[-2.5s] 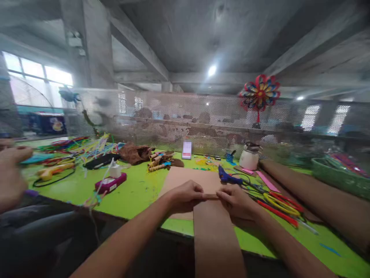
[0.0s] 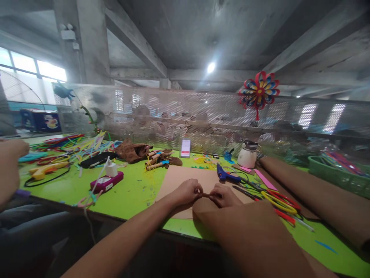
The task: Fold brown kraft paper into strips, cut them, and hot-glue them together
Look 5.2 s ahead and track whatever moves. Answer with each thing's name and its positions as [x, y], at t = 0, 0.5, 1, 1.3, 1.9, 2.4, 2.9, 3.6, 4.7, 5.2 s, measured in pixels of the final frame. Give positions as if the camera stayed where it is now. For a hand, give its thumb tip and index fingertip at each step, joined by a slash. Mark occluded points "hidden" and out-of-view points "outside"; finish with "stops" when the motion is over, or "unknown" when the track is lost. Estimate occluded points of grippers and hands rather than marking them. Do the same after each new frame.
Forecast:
brown kraft paper strip: [246, 232] [239, 239] [244, 230] [242, 231] [239, 218] [230, 232] [225, 231] [202, 233] [208, 234] [207, 235]
left hand: [202, 195]/[202, 196] [205, 196]/[205, 198] [203, 197]/[203, 200] [203, 196]/[201, 199] [204, 187]/[198, 195] [206, 190]/[197, 195] [205, 193]/[199, 198] [206, 195]/[205, 197] [206, 195]/[206, 198] [207, 198]/[200, 200]
right hand: [210, 194]/[210, 196] [212, 197]/[213, 203] [217, 200]/[218, 203] [219, 200]/[220, 203] [215, 195]/[216, 198] [216, 192]/[216, 197] [212, 196]/[210, 194] [210, 195]/[217, 205] [209, 196]/[211, 202] [210, 197]/[214, 206]

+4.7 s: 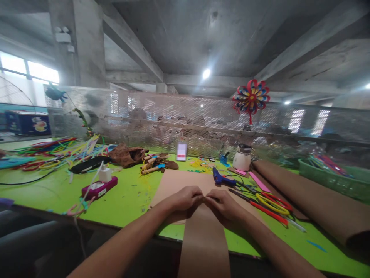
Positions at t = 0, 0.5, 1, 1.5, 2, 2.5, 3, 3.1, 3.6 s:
brown kraft paper strip: [205, 239] [204, 241] [205, 238] [199, 236] [200, 242] [211, 241] [216, 237] [217, 237] [219, 235]
left hand: [203, 199]/[203, 202] [204, 203]/[197, 205] [198, 200]/[193, 205] [195, 196]/[188, 200] [203, 206]/[201, 208] [204, 203]/[202, 207] [200, 202]/[196, 205] [201, 202]/[196, 205] [200, 196]/[194, 200]
right hand: [206, 200]/[208, 207] [206, 202]/[211, 210] [208, 201]/[216, 210] [209, 199]/[217, 206] [206, 205]/[213, 212] [208, 200]/[213, 207] [213, 194]/[220, 199] [214, 193]/[220, 198] [223, 179]/[220, 188]

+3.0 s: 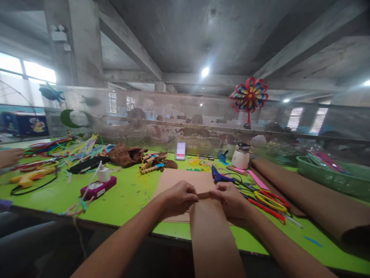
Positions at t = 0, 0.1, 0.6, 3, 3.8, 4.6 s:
brown kraft paper strip: [214, 235] [215, 235] [217, 232] [235, 233] [231, 231] [202, 236]
right hand: [211, 192]/[218, 197] [212, 192]/[218, 196] [221, 177]/[218, 186] unknown

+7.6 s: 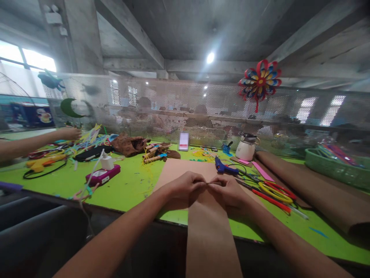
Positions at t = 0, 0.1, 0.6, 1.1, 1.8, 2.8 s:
brown kraft paper strip: [210, 231] [213, 231] [214, 229] [218, 228] [208, 228] [208, 227]
left hand: [207, 186]/[206, 191] [207, 185]/[207, 189] [206, 185]/[208, 188] [205, 184]/[201, 188] [207, 189]/[206, 193] [199, 187]/[196, 190]
right hand: [208, 187]/[210, 189] [209, 186]/[211, 188] [211, 183]/[210, 186] [213, 180]/[215, 187] [207, 188]/[211, 196] [213, 185]/[223, 194]

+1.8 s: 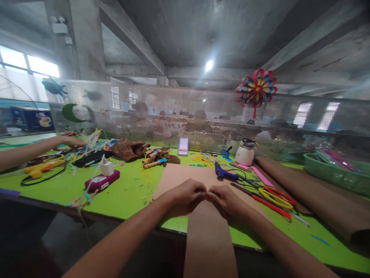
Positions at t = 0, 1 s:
left hand: [208, 195]/[206, 198] [199, 193]/[197, 196]
right hand: [207, 194]/[212, 202] [214, 191]/[223, 200]

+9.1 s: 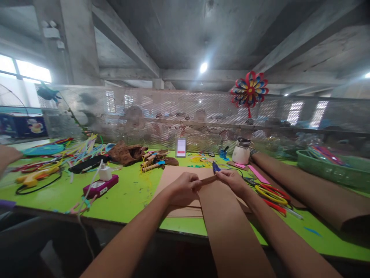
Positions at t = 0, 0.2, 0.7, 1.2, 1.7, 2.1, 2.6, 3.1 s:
brown kraft paper strip: [230, 227] [227, 226] [216, 226] [208, 230] [224, 212] [221, 250] [225, 253] [226, 253]
left hand: [202, 185]/[198, 191] [203, 180]/[196, 188] [206, 181]/[199, 187] [210, 195]/[214, 200] [209, 194]/[207, 197] [202, 196]/[202, 196] [198, 196]/[201, 196] [195, 201]/[200, 197]
right hand: [216, 174]/[217, 181] [218, 172]/[219, 182] [217, 170]/[213, 179] [215, 189]/[213, 192] [206, 194]/[209, 198] [205, 195]/[206, 197] [213, 196]/[214, 199] [218, 197]/[218, 200]

